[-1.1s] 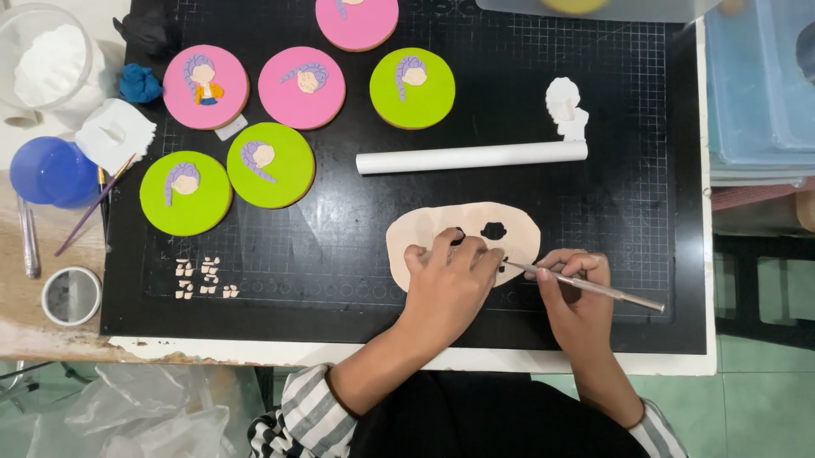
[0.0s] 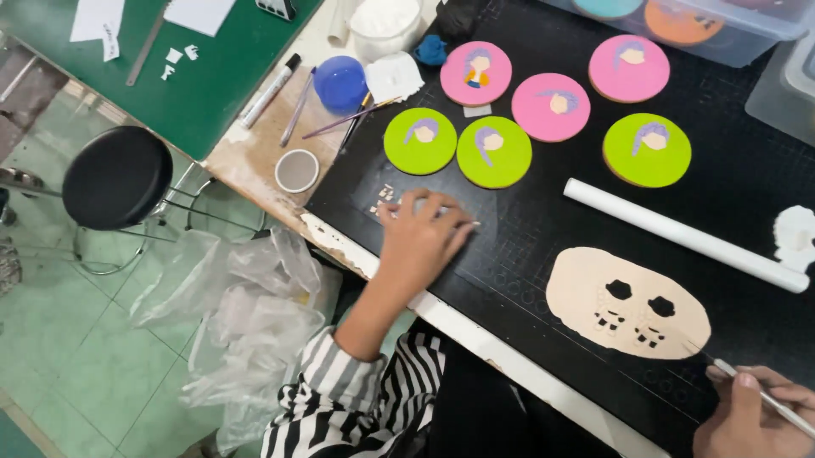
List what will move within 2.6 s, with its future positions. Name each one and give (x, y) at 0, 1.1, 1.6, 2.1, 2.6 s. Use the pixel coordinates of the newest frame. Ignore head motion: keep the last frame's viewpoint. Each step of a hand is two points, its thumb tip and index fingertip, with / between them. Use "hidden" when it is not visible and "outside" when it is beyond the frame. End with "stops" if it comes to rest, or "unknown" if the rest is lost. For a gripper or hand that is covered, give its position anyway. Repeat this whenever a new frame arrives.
silver craft knife: (768, 399) (792, 420) (785, 417) (715, 366) (733, 384)
tiny peach fondant cutout: (476, 224) hidden (431, 218) stops
left hand: (475, 231)/(467, 220) (456, 237)/(442, 234) outside outside (603, 253)/(601, 237)
right hand: (745, 368)/(773, 386) (749, 370)/(772, 383) (778, 387)/(751, 360) (692, 350)/(710, 353) (719, 359)/(724, 341)

